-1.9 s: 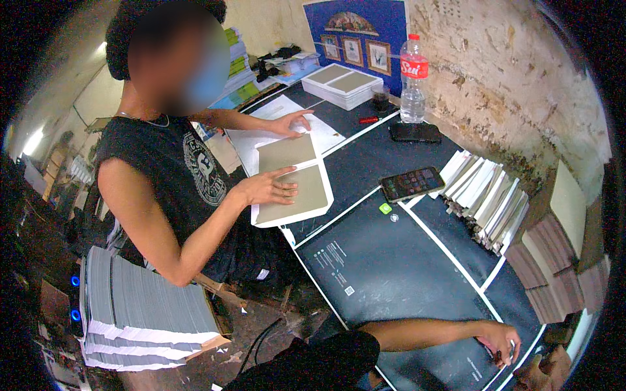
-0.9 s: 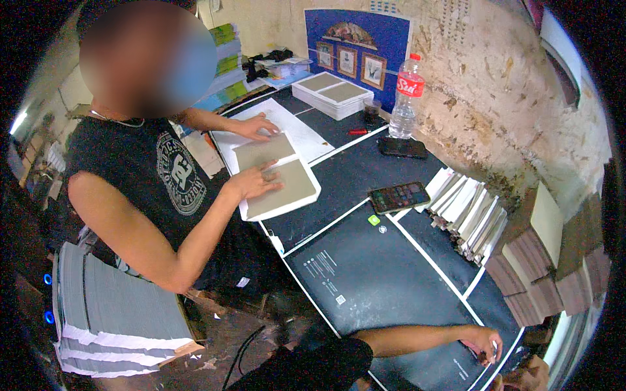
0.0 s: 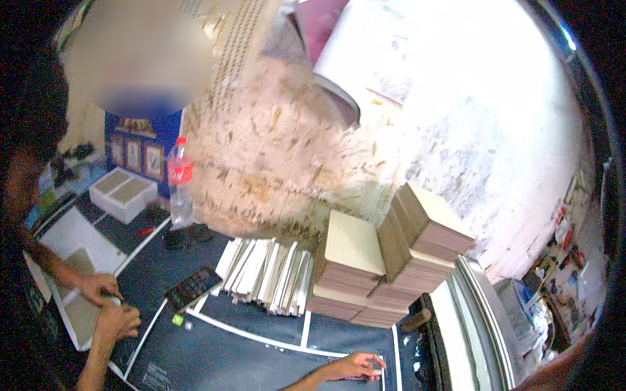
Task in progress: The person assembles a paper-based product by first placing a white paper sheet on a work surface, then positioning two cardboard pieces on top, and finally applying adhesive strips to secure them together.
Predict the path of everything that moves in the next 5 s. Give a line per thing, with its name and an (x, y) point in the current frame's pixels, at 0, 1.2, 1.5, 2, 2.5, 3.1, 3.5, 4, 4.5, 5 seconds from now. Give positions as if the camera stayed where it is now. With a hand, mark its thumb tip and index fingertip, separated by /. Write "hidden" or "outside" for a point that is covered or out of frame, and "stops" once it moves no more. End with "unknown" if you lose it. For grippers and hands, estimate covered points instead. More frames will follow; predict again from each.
white printed paper sheet: hidden hidden hidden hidden hidden hidden hidden hidden (532, 329) (517, 345)
left hand: (378, 374)/(384, 367) (386, 367)/(391, 362) (385, 368)/(391, 363) (371, 360)/(376, 354) (375, 365)/(379, 359) stops
right hand: outside/(518, 386) outside/(490, 383) outside/(493, 376) outside unknown

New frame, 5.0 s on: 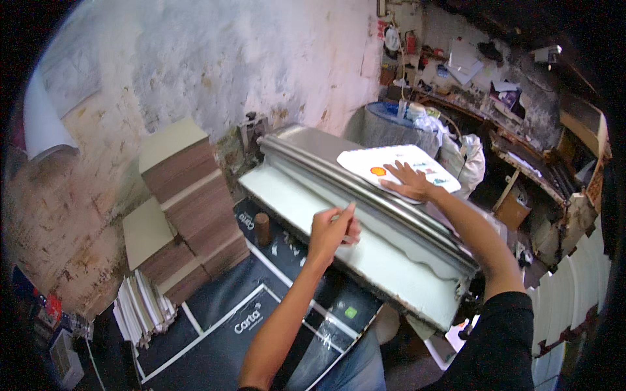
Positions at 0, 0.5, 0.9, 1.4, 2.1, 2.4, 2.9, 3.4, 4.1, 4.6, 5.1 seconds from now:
white printed paper sheet: (397, 171) (399, 171) (396, 174) (393, 175) (325, 274) (276, 333) outside (216, 387) outside outside (223, 385)
left hand: (354, 205)/(355, 222) (334, 252)/(325, 232) (363, 229)/(354, 202) (369, 218)/(374, 203) (340, 229)/(335, 211) (246, 299)/(183, 274) (171, 373)/(152, 354) outside outside outside outside
right hand: (381, 185)/(386, 166) (383, 185)/(389, 163) (383, 190)/(387, 168) (385, 187)/(388, 168) (409, 203)/(405, 179) (418, 225)/(411, 187) (262, 319)/(252, 304) (242, 326)/(216, 312) (202, 386)/(177, 377) outside outside

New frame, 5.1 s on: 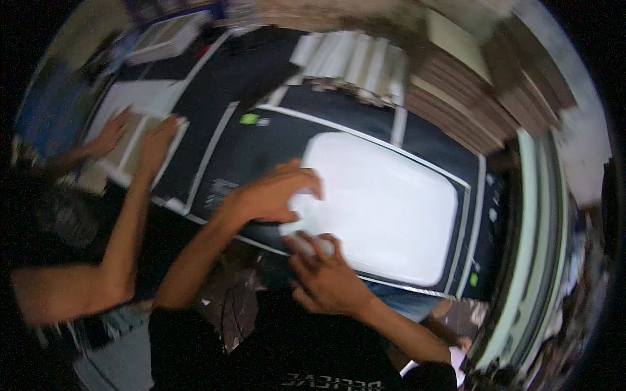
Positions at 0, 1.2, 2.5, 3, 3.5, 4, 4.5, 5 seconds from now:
white printed paper sheet: (377, 208) (392, 208) (387, 204) stops
grey cardboard panel: (458, 44) (458, 44) (458, 44) (452, 40) (458, 30) (340, 177) (335, 196) (336, 196)
left hand: (293, 220)/(317, 198) (384, 266)/(404, 243) (387, 148)/(391, 119) (416, 215)/(419, 182) (325, 157)/(280, 96) (321, 191)/(304, 170) (324, 232)/(303, 183) (322, 233)/(300, 183)
right hand: (292, 287)/(298, 264) (425, 292)/(443, 269) (437, 139)/(456, 90) (464, 73)/(464, 37) (529, 56)/(521, 29) (367, 224)/(374, 220) (361, 236)/(369, 227) (361, 235)/(369, 228)

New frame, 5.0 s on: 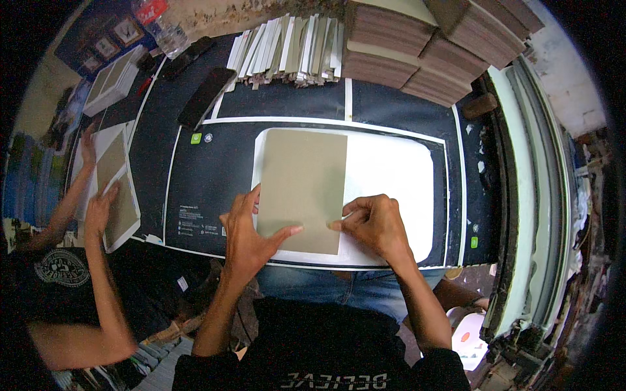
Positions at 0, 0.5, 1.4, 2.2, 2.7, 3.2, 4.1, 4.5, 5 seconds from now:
grey cardboard panel: (393, 8) (393, 8) (393, 8) (393, 8) (393, 8) (393, 8) outside outside (396, 148)
left hand: (297, 231)/(263, 185) (297, 234)/(263, 187) (328, 192)/(309, 151) (335, 191)/(315, 153) (332, 192)/(315, 154) unknown
right hand: (339, 224)/(346, 215) (336, 226)/(347, 217) (338, 224)/(348, 216) (341, 226)/(351, 218) (343, 227)/(348, 216) (341, 227)/(349, 218) (406, 20)/(402, 2) outside (421, 212)/(434, 190)

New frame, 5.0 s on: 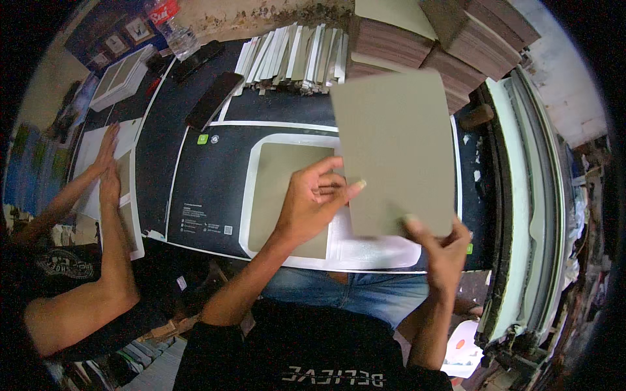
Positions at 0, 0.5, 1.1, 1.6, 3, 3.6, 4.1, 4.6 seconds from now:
grey cardboard panel: (395, 154) (384, 205) (382, 208) stops
left hand: (360, 189)/(353, 162) (349, 247)/(346, 201) (347, 246)/(347, 184) (346, 250)/(352, 176) (344, 252)/(352, 179) (326, 202)/(322, 166) (322, 196)/(328, 167) (265, 70)/(262, 68)
right hand: (417, 215)/(430, 194) (409, 232)/(420, 225) (406, 236)/(418, 231) (404, 236)/(416, 233) (378, 251)/(392, 183) (356, 232)/(365, 173) stops

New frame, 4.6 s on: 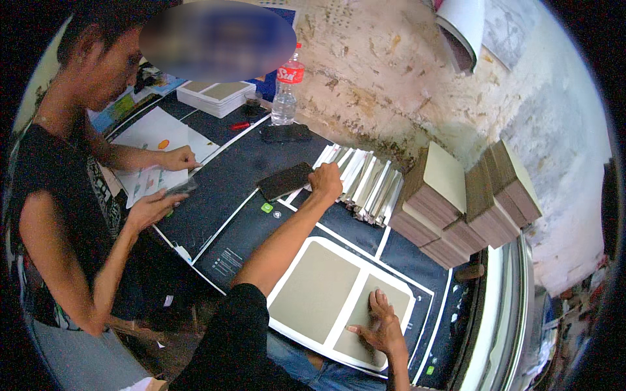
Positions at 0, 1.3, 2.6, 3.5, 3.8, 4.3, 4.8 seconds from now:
narrow white spine strip: (325, 168) (403, 273) (372, 309) (345, 309) stops
left hand: (336, 178)/(334, 175) (363, 299)/(360, 297) (345, 284)/(351, 268) (348, 309)/(360, 279) (348, 309)/(361, 279) stops
right hand: (349, 330)/(375, 292) (412, 288)/(407, 280) (355, 337)/(356, 335) (331, 337)/(331, 338) (335, 340)/(334, 342) (333, 337)/(346, 338) (333, 336)/(345, 338)

